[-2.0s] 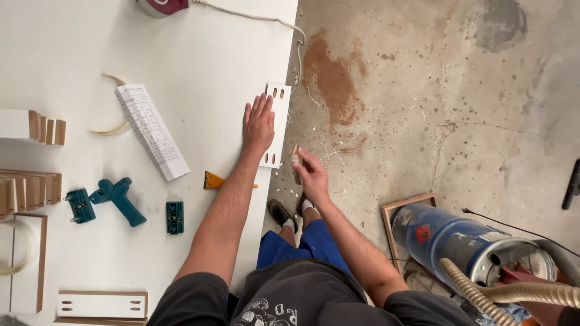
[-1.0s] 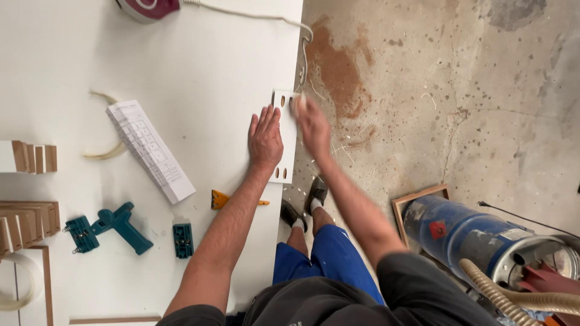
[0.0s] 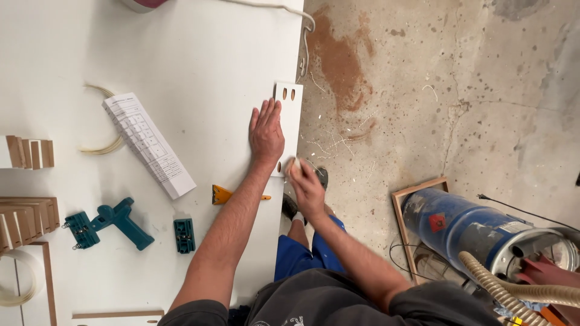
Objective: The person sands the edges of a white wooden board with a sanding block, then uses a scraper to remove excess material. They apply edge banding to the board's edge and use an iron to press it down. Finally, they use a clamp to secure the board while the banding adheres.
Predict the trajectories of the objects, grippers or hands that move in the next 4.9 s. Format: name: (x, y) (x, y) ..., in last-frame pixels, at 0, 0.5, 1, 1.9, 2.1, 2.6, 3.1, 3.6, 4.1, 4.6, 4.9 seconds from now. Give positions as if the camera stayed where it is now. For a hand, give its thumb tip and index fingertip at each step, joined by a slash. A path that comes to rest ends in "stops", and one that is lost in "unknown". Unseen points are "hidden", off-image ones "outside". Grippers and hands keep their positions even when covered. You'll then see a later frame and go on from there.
wooden sanding block: (293, 169) (298, 135) (302, 89) (293, 161) (292, 168) (257, 241) stops
yellow scraper: (230, 196) (230, 196) (230, 196) (230, 196) (230, 196) (230, 196) (232, 196) (296, 206) (294, 199) (296, 170) (298, 150)
right hand: (290, 179)/(292, 170) (294, 141)/(297, 130) (296, 98)/(297, 90) (292, 170)/(292, 163) (292, 177)/(291, 171) (252, 252)/(249, 250) (246, 207)/(248, 205) (297, 209)/(292, 211) (294, 197)/(290, 199) (296, 166)/(292, 169) (298, 145)/(294, 147)

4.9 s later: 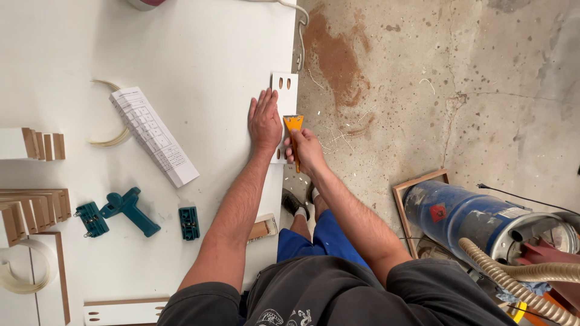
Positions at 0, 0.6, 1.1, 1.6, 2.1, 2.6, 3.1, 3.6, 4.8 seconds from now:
wooden sanding block: (261, 228) (261, 228) (261, 228) (261, 228) (261, 228) (261, 228) (261, 232) (310, 162) (294, 95)
yellow scraper: (295, 135) (302, 97) (333, 107) (352, 157) (341, 185) (219, 199) (257, 191) stops
left hand: (276, 104)/(277, 91) (278, 103)/(278, 90) (278, 103)/(278, 90) (357, 137)/(352, 133) (346, 111)/(335, 114) (278, 104)/(275, 85) stops
right hand: (294, 131)/(291, 133) (301, 92)/(298, 95) (339, 107)/(332, 102) (354, 153)/(345, 143) (335, 190)/(339, 178) (243, 204)/(243, 200) (254, 245)/(253, 231) (316, 168)/(316, 150) (294, 109)/(296, 98)

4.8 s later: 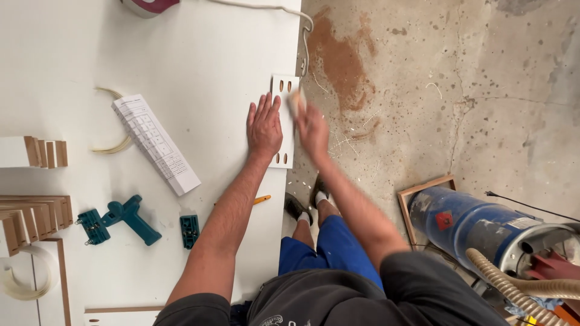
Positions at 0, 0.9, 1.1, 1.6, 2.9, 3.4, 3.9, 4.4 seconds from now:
wooden sanding block: (297, 102) (299, 76) (298, 99) (298, 79) (298, 83) (298, 72) (258, 230) (270, 236)
left hand: (278, 112)/(279, 97) (278, 111)/(279, 96) (279, 112)/(280, 97) (276, 112)/(276, 97) (272, 112)/(275, 98) (272, 111)/(275, 98) (271, 112)/(274, 98) (292, 124)/(279, 100)
right hand: (297, 118)/(299, 107) (296, 89)/(301, 76) (295, 114)/(298, 102) (295, 94)/(297, 80) (295, 95)/(299, 86) (292, 85)/(297, 72) (260, 237)/(254, 230) (285, 144)/(287, 138)

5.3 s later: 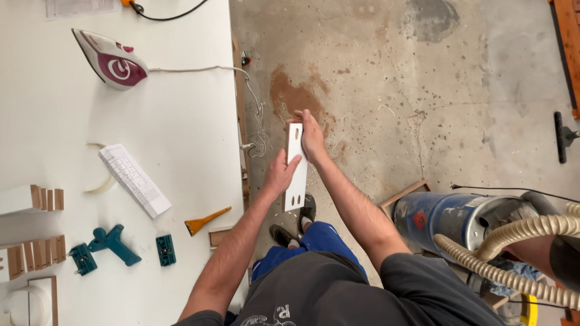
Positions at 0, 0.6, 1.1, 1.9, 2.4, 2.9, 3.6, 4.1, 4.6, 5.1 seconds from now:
white board with slotted holes: (295, 168) (263, 149) (257, 160) (228, 144) stops
wooden sanding block: (221, 237) (221, 237) (221, 237) (221, 237) (216, 238) (244, 196) (241, 172) (239, 151) (236, 118) (237, 127)
left hand: (304, 159)/(292, 166) (254, 131)/(259, 138) (241, 150)/(245, 151) (227, 141)/(222, 125) (226, 142)/(223, 127) (225, 141)/(225, 126) (225, 138)/(221, 126) stops
right hand: (310, 112)/(295, 112) (294, 172)/(303, 174) (258, 161)/(262, 155) (232, 143)/(242, 138) (213, 240)/(208, 235) (246, 183)/(243, 178) (235, 179)/(238, 167) (235, 158)/(236, 150) (234, 125)/(232, 118) (233, 135)/(233, 126)

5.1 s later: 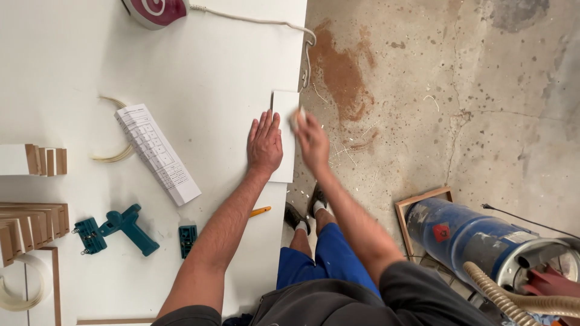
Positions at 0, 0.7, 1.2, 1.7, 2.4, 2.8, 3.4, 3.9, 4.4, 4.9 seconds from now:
wooden sanding block: (298, 120) (298, 131) (295, 162) (294, 177) (298, 108) (300, 92) (286, 204) (259, 247) stops
yellow scraper: (254, 212) (254, 212) (254, 212) (254, 212) (254, 212) (254, 212) (254, 212) (222, 219) (292, 208) (292, 186)
right hand: (292, 130)/(295, 119) (296, 140)/(299, 128) (293, 171)/(294, 162) (293, 187)/(293, 179) (294, 116)/(293, 106) (297, 109)/(296, 99) (285, 214)/(282, 204) (246, 219)/(247, 216) (294, 207)/(288, 210) (291, 181)/(286, 187)

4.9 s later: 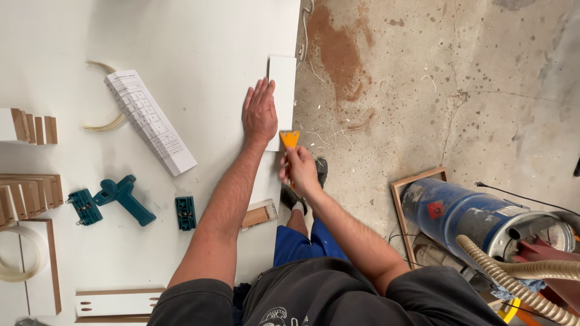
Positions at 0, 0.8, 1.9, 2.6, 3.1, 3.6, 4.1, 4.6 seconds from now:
wooden sanding block: (258, 215) (258, 215) (258, 215) (255, 220) (316, 171) (292, 150) (292, 148) (298, 150)
yellow scraper: (291, 149) (336, 89) hidden (214, 195) stops
left hand: (273, 95)/(274, 81) (286, 100)/(273, 80) (285, 98)/(277, 75) (283, 102)/(277, 82) (284, 102)/(279, 82) (282, 101)/(278, 83) (283, 101)/(278, 83) (277, 99)/(278, 85)
right hand: (290, 147)/(284, 154) (336, 91)/(331, 91) (248, 193)/(248, 191) (258, 228)/(254, 218) (324, 179)/(315, 157) (290, 163)/(295, 150) (287, 155)/(295, 155) (295, 162)/(301, 154)

